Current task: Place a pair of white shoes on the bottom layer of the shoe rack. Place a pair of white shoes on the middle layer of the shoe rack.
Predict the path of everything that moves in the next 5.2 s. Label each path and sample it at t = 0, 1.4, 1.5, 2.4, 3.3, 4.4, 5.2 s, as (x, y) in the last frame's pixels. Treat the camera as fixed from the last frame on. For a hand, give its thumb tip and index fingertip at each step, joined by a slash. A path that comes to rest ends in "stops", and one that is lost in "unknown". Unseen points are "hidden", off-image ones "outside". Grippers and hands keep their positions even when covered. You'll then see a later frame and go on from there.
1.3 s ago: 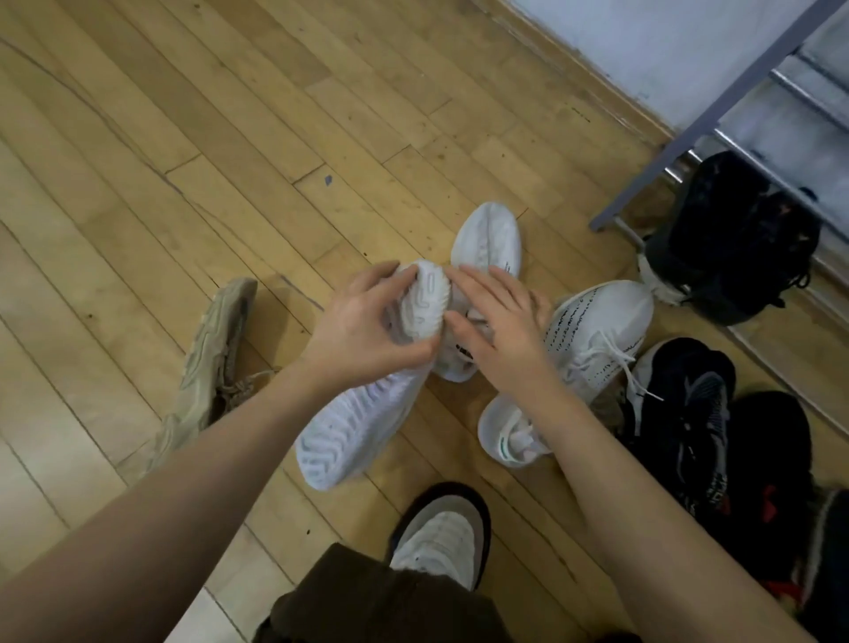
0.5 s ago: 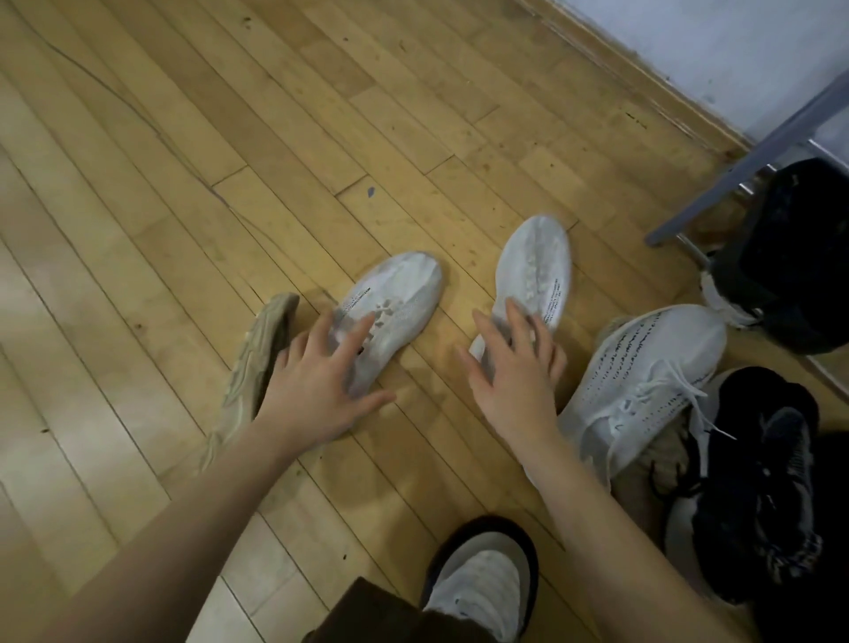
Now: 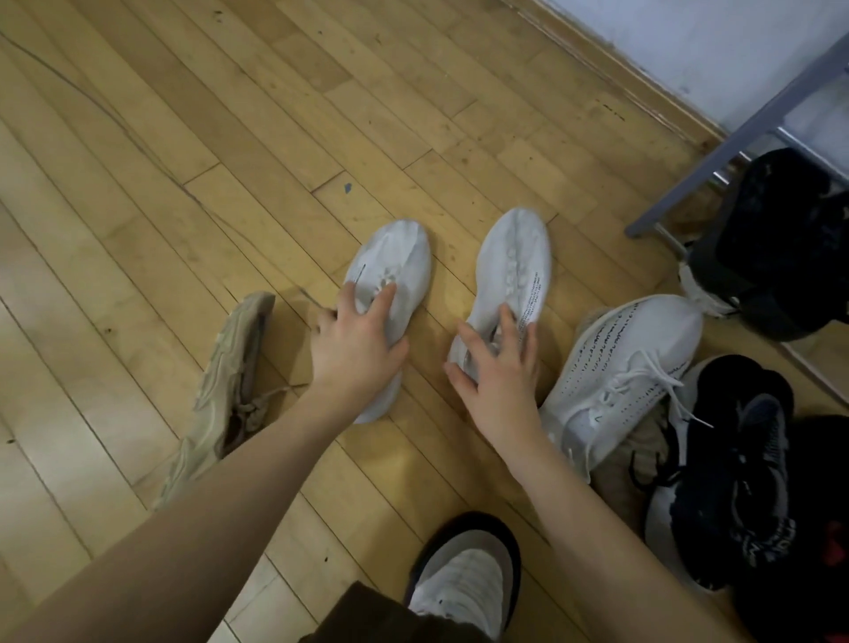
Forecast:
white knit sneaker: (382, 312) (549, 222) (608, 230) outside outside outside outside
white knit sneaker: (507, 294) (674, 247) (752, 258) outside outside outside outside
left hand: (402, 335)/(388, 276) (582, 308)/(586, 253) (646, 321)/(655, 261) outside outside outside outside
right hand: (447, 365)/(456, 324) (609, 324)/(627, 272) (683, 339)/(704, 275) outside outside outside outside

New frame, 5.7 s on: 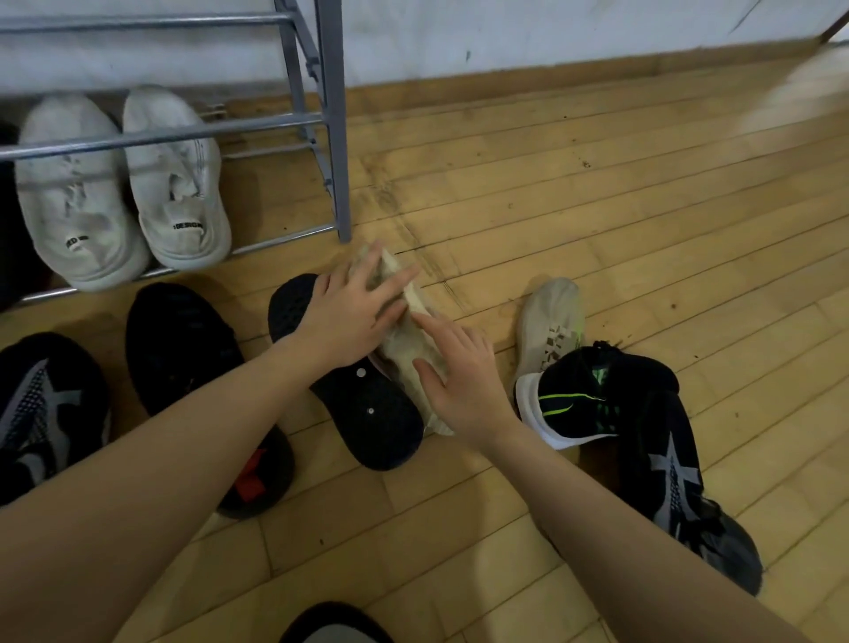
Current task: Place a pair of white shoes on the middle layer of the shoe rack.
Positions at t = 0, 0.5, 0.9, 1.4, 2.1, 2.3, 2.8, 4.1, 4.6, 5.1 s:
white perforated sneaker with green label: (348, 374) (348, 374) (348, 374) (348, 374) (348, 374) (348, 374) (341, 374) (331, 355) (346, 367) (340, 366)
beige sneaker with gray and mauve panels: (409, 338) (372, 343) (372, 346) (283, 330) (193, 427) (192, 433) (203, 426) stops
left hand: (408, 300)/(414, 263) (345, 329)/(326, 311) (349, 322)/(336, 290) (237, 359)/(229, 299) (128, 467)/(140, 426) (151, 466)/(165, 419) (339, 356)/(343, 312) (299, 307)/(290, 263) (330, 361)/(323, 320) (330, 398)/(334, 360)
right hand: (418, 356)/(413, 313) (380, 371)/(377, 334) (377, 377)/(380, 320) (288, 398)/(288, 346) (184, 488)/(174, 426) (226, 456)/(224, 395) (364, 394)/(385, 349) (350, 362)/(341, 344) (344, 461)/(362, 374) (355, 445)/(344, 395)

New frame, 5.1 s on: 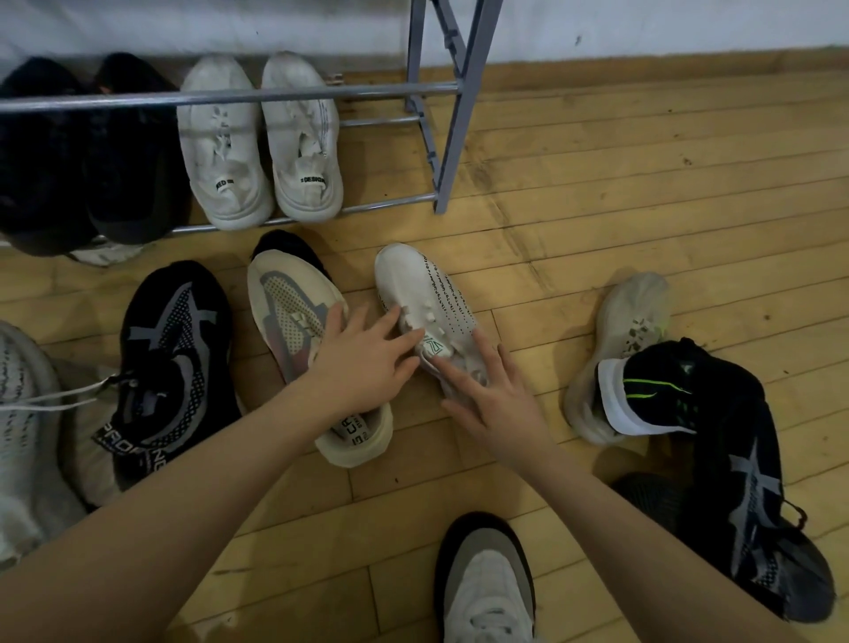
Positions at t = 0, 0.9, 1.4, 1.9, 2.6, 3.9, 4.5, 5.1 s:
white perforated sneaker with green label: (26, 444) (26, 444) (26, 444) (15, 434) outside outside outside outside
white perforated sneaker with green label: (432, 325) (277, 280) (60, 384) (65, 394) outside outside outside outside
left hand: (424, 351)/(427, 318) (273, 305)/(270, 247) (27, 424)/(24, 362) (101, 535)/(21, 473) outside outside outside outside
right hand: (443, 396)/(435, 351) (324, 363)/(308, 308) (105, 445)/(95, 393) (127, 471)/(100, 402) (80, 446)/(41, 380) outside outside outside

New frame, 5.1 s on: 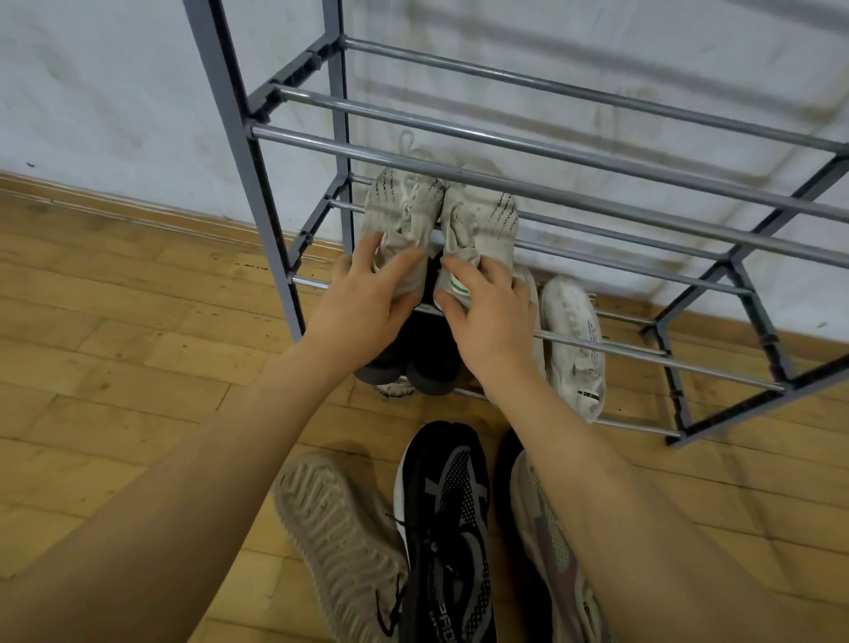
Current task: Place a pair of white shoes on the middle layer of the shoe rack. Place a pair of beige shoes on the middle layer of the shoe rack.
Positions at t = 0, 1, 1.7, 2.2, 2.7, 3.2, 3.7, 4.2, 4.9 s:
tan knit sneaker with lime marking: (341, 550) (354, 555) (324, 458) (315, 550) (331, 576) (427, 515) (425, 524) (409, 513) (409, 513)
left hand: (415, 295)/(421, 250) (302, 498)/(279, 452) (284, 444)/(274, 378) (278, 582)/(271, 505) (295, 616)/(301, 572) (444, 630)/(419, 537) (316, 618)/(302, 557) outside outside
right hand: (439, 288)/(445, 252) (325, 489)/(330, 439) (329, 443)/(334, 369) (332, 584)/(337, 499) (331, 612)/(320, 545) (449, 583)/(436, 532) (378, 590)/(368, 541) outside outside

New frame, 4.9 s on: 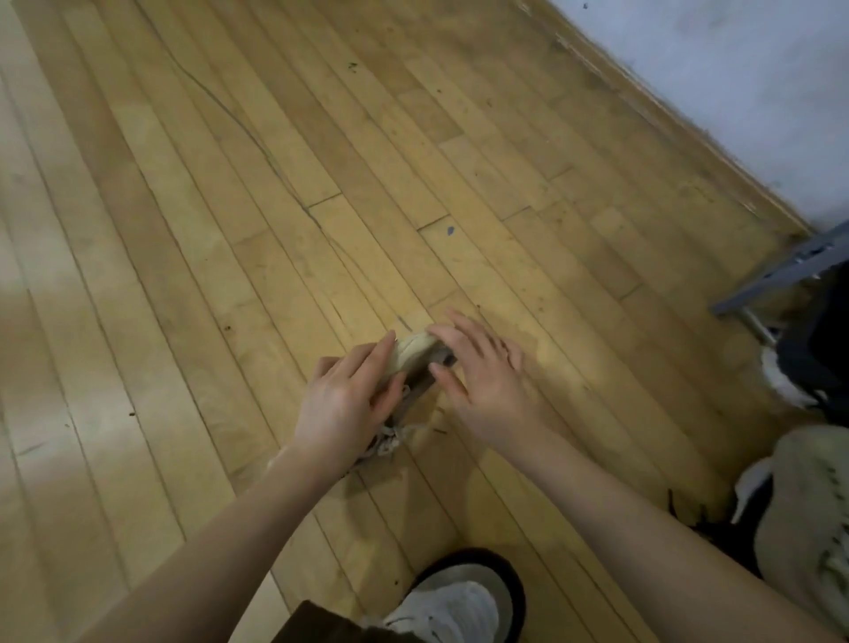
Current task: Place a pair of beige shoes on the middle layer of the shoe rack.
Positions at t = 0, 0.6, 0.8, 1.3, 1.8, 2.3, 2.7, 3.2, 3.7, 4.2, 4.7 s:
beige sneaker with gray and mauve panels: (378, 398) (701, 460) (839, 572) outside outside outside outside outside outside outside outside
left hand: (399, 376)/(391, 339) (799, 442)/(806, 400) outside outside outside outside outside outside outside outside outside
right hand: (432, 361)/(426, 328) outside outside outside outside outside outside outside outside outside outside

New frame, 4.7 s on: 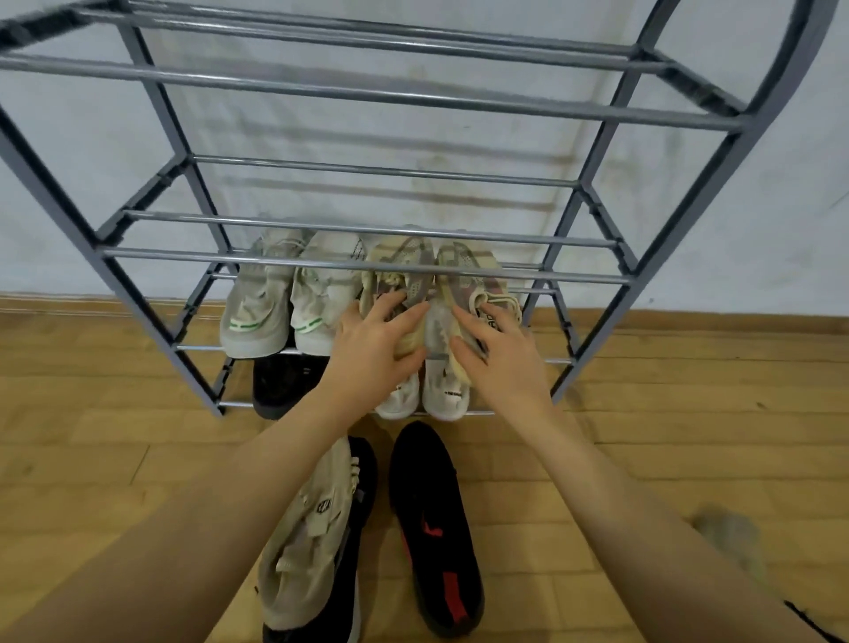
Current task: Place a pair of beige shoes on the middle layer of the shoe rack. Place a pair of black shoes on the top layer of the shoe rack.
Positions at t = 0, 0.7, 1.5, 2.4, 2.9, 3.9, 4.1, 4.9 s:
beige sneaker with gray and mauve panels: (478, 302) (467, 308) (462, 299) (461, 309) stops
beige sneaker with gray and mauve panels: (395, 298) (400, 304) (399, 303) hidden hidden (408, 328) stops
black sneaker with green stripes: (765, 640) (765, 640) (765, 640) (765, 640) outside (546, 520) (544, 523) (569, 538)
left hand: (428, 346)/(422, 305) (413, 362)/(423, 322) (417, 364)/(417, 329) (709, 600)/(710, 546) outside/(731, 602) (511, 613)/(492, 538) (532, 605)/(493, 539) (484, 581)/(478, 540)
right hand: (454, 334)/(455, 303) (444, 355)/(449, 325) (448, 346)/(449, 317) (747, 615)/(751, 587) outside/(761, 617) (525, 593)/(525, 548) (532, 578)/(528, 542) (511, 585)/(512, 546)

